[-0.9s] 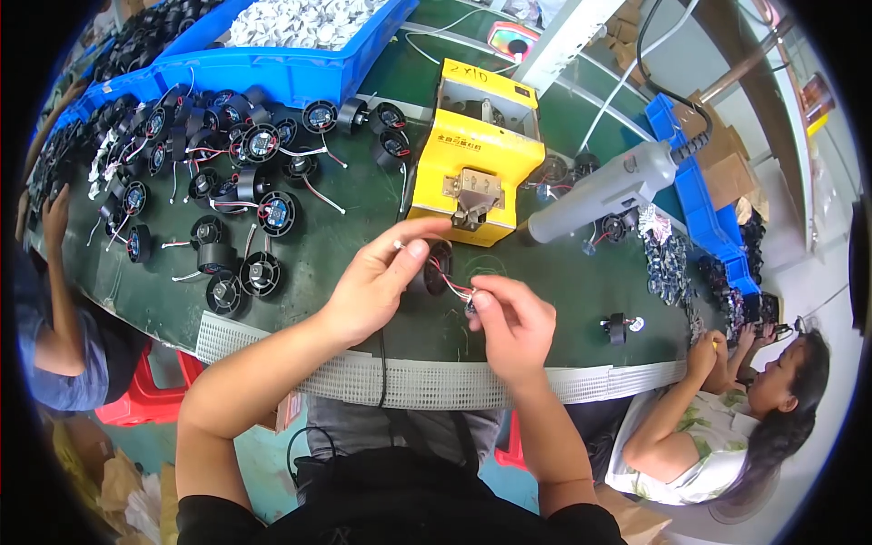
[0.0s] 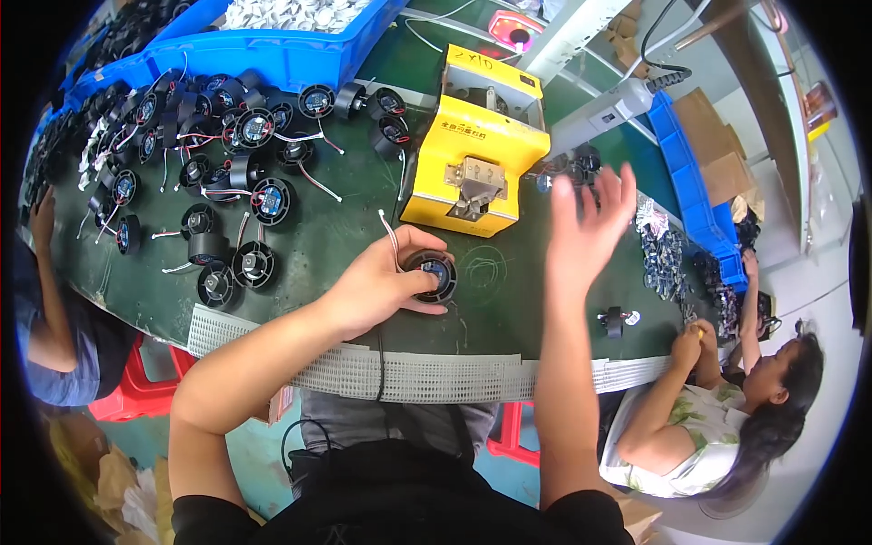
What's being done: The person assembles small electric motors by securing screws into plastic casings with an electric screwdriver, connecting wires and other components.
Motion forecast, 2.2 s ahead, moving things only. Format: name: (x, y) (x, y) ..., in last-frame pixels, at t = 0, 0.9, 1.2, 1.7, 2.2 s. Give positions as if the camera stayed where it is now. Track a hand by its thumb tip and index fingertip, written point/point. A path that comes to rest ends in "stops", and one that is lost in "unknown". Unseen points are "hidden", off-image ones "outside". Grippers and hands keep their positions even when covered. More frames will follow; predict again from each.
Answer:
gray electric screwdriver: (594, 120) (615, 150) (598, 136) (573, 221) (561, 220)
left hand: (439, 281)/(445, 249) (433, 269)/(431, 253) (432, 267)/(439, 253) (432, 259)/(439, 250) (437, 257)/(445, 250)
right hand: (548, 183)/(606, 166) (535, 137)/(563, 115) (522, 131)/(549, 113) (491, 215)/(529, 174) (471, 224)/(501, 187)

